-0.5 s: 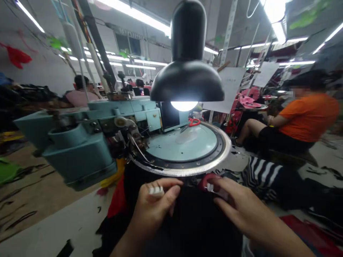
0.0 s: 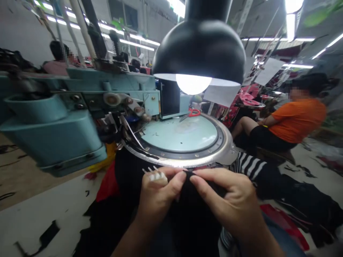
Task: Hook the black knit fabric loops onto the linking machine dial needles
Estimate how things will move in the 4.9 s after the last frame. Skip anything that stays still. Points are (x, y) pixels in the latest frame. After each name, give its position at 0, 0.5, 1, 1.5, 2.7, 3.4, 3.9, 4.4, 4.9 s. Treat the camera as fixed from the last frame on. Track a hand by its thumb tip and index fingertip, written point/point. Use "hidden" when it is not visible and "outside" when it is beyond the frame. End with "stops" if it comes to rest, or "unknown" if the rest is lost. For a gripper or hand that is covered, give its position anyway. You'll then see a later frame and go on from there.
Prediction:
black knit fabric: (188, 214) (184, 213) (177, 209) (181, 199) (177, 213) (179, 212) (178, 214) (177, 213) (176, 216)
white three-pronged transfer tool: (156, 176) (168, 196) (170, 181) hidden (167, 184) (169, 180) (169, 182) (170, 186) (172, 187)
left hand: (183, 172)/(184, 173) (175, 170)/(174, 169) (179, 171)/(182, 171) unknown
right hand: (195, 180)/(190, 177) (192, 172)/(190, 176) (196, 175)/(195, 176) (219, 177)/(215, 174) (199, 178)/(195, 175) (199, 175)/(197, 174) (200, 175)/(198, 174) (199, 175)/(198, 173) (198, 176)/(195, 173)

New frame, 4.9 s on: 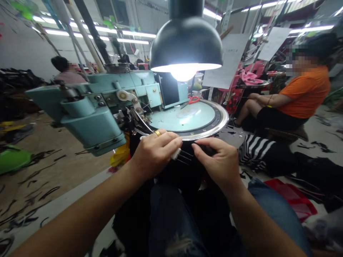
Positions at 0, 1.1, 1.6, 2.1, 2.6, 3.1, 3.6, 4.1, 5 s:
black knit fabric: (181, 173) (180, 169) (182, 167) (183, 166) (184, 166) (190, 163) (189, 162) (188, 161) (203, 148)
white three-pronged transfer tool: (176, 154) (181, 133) (186, 131) (183, 133) (187, 132) (190, 129) (189, 125) (184, 102) (206, 138)
left hand: (180, 145)/(183, 145) (181, 133)/(180, 138) (181, 133)/(184, 136) (182, 133)/(183, 136) (185, 133)/(183, 137) (185, 132)/(184, 136) (201, 137)/(191, 134) (199, 122)/(189, 123) (220, 133)/(216, 145)
right hand: (195, 146)/(193, 144) (200, 142)/(198, 142) (204, 140)/(203, 140) (204, 140)/(202, 140) (206, 139)/(205, 139) (215, 143)/(215, 143) (213, 142)/(209, 141) (216, 143)/(216, 148) (224, 129)/(224, 128)

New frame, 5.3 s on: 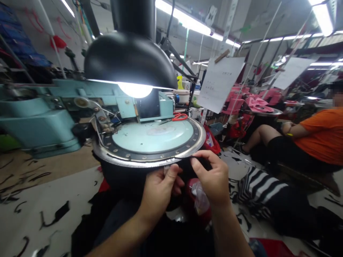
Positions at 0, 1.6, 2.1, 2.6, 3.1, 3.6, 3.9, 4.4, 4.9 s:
black knit fabric: (150, 183) outside (135, 204) (141, 198) (135, 236) (119, 244) outside outside (94, 239)
white three-pronged transfer tool: (167, 170) outside outside outside outside outside outside outside (60, 235)
left hand: (181, 168)/(184, 178) outside outside outside outside outside outside outside (62, 241)/(67, 242)
right hand: (193, 161)/(193, 159) outside outside outside outside outside outside outside outside

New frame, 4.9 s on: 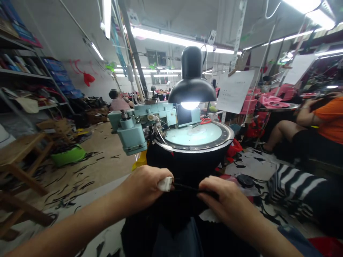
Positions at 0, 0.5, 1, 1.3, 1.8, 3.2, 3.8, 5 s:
black knit fabric: (186, 186) (169, 175) (166, 170) (167, 166) (168, 166) (171, 179) (173, 178) (176, 176)
white three-pronged transfer tool: (167, 184) (163, 163) (164, 163) (163, 162) (163, 160) (169, 161) (168, 160) (176, 159)
left hand: (170, 187)/(172, 188) (165, 156)/(168, 156) (164, 154)/(170, 152) (164, 154)/(169, 153) (165, 153)/(169, 151) (169, 153)/(173, 150) (170, 153)/(173, 151) (176, 152)/(179, 150)
right hand: (200, 194)/(198, 197) (178, 167)/(173, 161) (179, 157)/(178, 156) (179, 156)/(177, 155) (179, 157)/(177, 155) (190, 159)/(188, 157) (197, 162)/(195, 159) (192, 156)/(191, 156)

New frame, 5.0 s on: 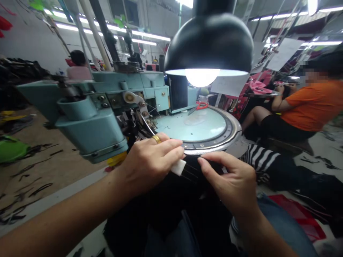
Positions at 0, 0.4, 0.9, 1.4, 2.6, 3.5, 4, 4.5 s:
black knit fabric: (185, 196) (189, 195) (185, 187) (186, 185) (207, 182) (224, 172) (196, 172) (205, 168)
white three-pronged transfer tool: (181, 168) (179, 172) (174, 168) (173, 159) (181, 165) (203, 164) (211, 156) (220, 128)
left hand: (180, 157)/(184, 153) (182, 158)/(187, 154) (174, 159)/(179, 152) (181, 157)/(184, 169) (191, 158)/(193, 175) (215, 157)/(215, 170) (228, 156)/(224, 172) (232, 138)/(219, 135)
right hand: (203, 160)/(202, 160) (208, 159)/(206, 164) (204, 159)/(202, 161) (208, 163)/(208, 166) (227, 162)/(223, 168) (236, 154)/(235, 153) (238, 143)/(235, 144) (213, 162)/(209, 160)

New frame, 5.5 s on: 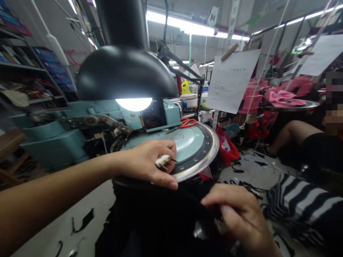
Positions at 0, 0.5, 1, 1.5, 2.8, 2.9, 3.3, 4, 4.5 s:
black knit fabric: (163, 214) (164, 209) (180, 209) (185, 204) (203, 190) (207, 189) (206, 188) (160, 211) (100, 247)
white three-pronged transfer tool: (164, 161) (174, 160) (176, 158) (185, 156) (196, 148) (197, 149) (201, 146) (108, 171) (102, 193)
left hand: (177, 188)/(166, 176) (183, 174)/(173, 172) (191, 178)/(178, 170) (196, 165)/(187, 167) (214, 164)/(195, 159) (215, 168)/(195, 159) (213, 153)/(199, 153) (129, 189)/(122, 167) (98, 195)/(118, 198)
right hand: (211, 201)/(201, 204) (206, 174)/(204, 172) (207, 193)/(202, 186) (221, 173)/(220, 172) (222, 176)/(215, 174) (219, 169)/(213, 167) (218, 151)/(217, 150) (156, 208)/(156, 208) (115, 214)/(115, 196)

